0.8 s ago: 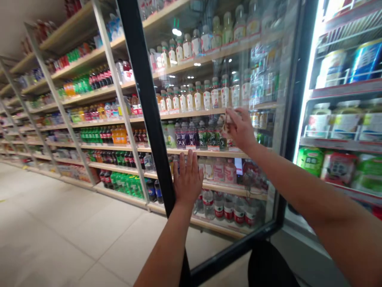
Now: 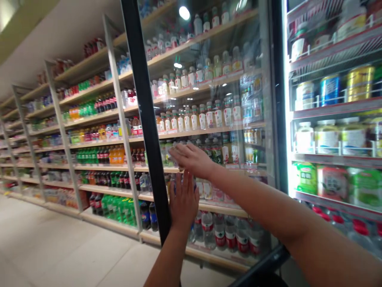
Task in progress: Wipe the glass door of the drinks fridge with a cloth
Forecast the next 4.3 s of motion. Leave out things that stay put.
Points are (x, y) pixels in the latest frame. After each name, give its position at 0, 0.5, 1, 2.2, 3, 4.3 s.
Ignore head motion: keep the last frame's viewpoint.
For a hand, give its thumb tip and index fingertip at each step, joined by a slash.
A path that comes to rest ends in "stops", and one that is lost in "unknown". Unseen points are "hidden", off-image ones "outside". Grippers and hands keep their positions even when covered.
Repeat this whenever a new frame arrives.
crumpled whitish cloth: (174, 154) (193, 143) (219, 169) (208, 159) (222, 181) (250, 137)
left hand: (196, 187)/(192, 174) (197, 187)/(192, 173) (197, 187)/(192, 173) (199, 142)/(197, 125) stops
right hand: (180, 160)/(170, 148) (197, 152)/(189, 138) (223, 174)/(215, 165) (213, 163)/(208, 151) (227, 182)/(220, 173) (249, 139)/(251, 130)

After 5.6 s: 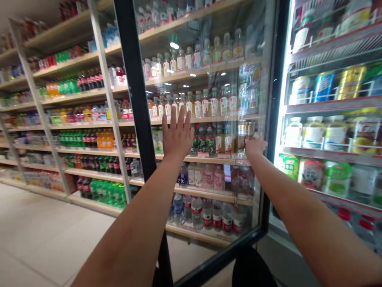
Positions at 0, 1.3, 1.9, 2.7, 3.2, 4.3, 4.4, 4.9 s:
crumpled whitish cloth: (252, 140) (200, 157) (195, 174) (234, 126) (234, 121) (197, 159) (190, 190) (231, 127)
right hand: (248, 135)/(250, 130) (206, 161)/(197, 151) (201, 175)/(189, 169) (235, 133)/(235, 120) (233, 127)/(233, 114) (202, 166)/(192, 156) (197, 192)/(186, 188) (230, 134)/(230, 120)

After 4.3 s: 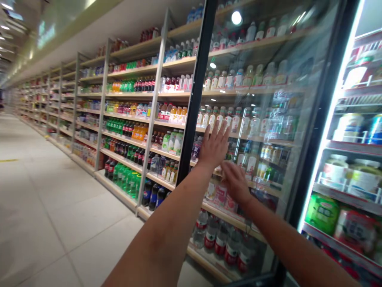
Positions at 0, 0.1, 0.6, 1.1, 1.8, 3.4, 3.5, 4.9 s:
crumpled whitish cloth: (226, 170) (212, 199) (265, 148) (235, 203) (247, 203) (240, 207) (240, 206) (249, 227)
black-framed glass fridge door: (254, 134) (254, 133) (253, 133) (248, 128) (247, 131) hidden hidden (274, 127)
right hand: (228, 178)/(222, 166) (218, 203)/(209, 195) (262, 154)/(265, 140) (241, 210)/(229, 202) (247, 207)/(245, 194) (246, 216)/(239, 206) (245, 213)/(239, 203) (251, 231)/(254, 214)

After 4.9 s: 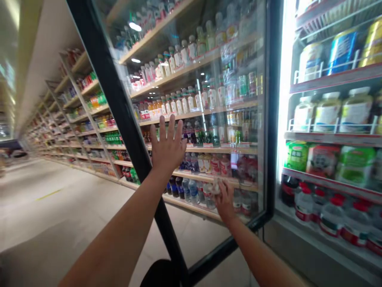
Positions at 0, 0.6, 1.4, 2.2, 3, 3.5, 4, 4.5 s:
crumpled whitish cloth: (217, 187) (236, 166) (217, 130) (198, 131) (185, 133) (192, 168) (219, 178) (229, 126)
black-framed glass fridge door: (203, 104) (204, 103) (203, 105) (187, 107) (189, 107) (195, 111) (187, 110) (189, 108)
left hand: (186, 141)/(183, 121) (182, 138)/(181, 120) (181, 137)/(179, 121) (181, 139)/(178, 124) (175, 151)/(179, 136) (176, 153)/(180, 138) (174, 155)/(179, 138) (173, 154)/(178, 136)
right hand: (221, 189)/(219, 177) (237, 171)/(238, 162) (221, 137)/(219, 126) (203, 137)/(198, 125) (189, 141)/(182, 133) (196, 171)/(189, 170) (218, 177)/(219, 170) (227, 131)/(226, 122)

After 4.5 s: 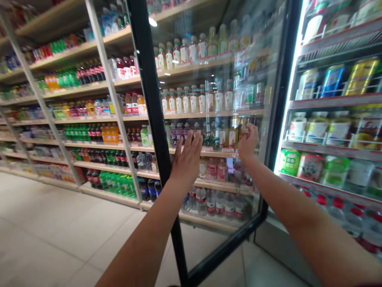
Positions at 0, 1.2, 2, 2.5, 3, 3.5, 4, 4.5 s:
crumpled whitish cloth: (247, 131) (214, 146) (213, 175) (237, 156) (227, 169) (217, 183) (216, 186) (204, 163)
black-framed glass fridge door: (221, 108) (218, 103) (214, 105) (212, 105) (210, 104) (216, 101) (219, 101) (215, 97)
left hand: (193, 157)/(203, 137) (194, 153)/(200, 136) (197, 152)/(199, 136) (198, 153)/(198, 136) (203, 155)/(204, 138) (202, 154)/(205, 136) (205, 154)/(208, 136) (204, 156)/(209, 139)
right hand: (245, 135)/(244, 127) (214, 154)/(209, 144) (215, 179)/(207, 171) (237, 158)/(238, 150) unknown

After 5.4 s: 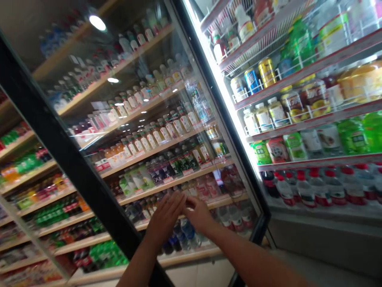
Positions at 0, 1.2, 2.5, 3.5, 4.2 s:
crumpled whitish cloth: (185, 199) (188, 228) (194, 231) (153, 164) (195, 243)
black-framed glass fridge door: (152, 136) (156, 138) (168, 138) (168, 140) (171, 138)
left hand: (176, 210)/(188, 198) (183, 244)/(195, 230) (198, 242)/(201, 232) (156, 173)/(163, 164) (201, 259)/(203, 261)
right hand: (183, 207)/(181, 200) (200, 233)/(199, 198) (223, 214)/(205, 200) (228, 218)/(208, 202) (223, 219)/(214, 203)

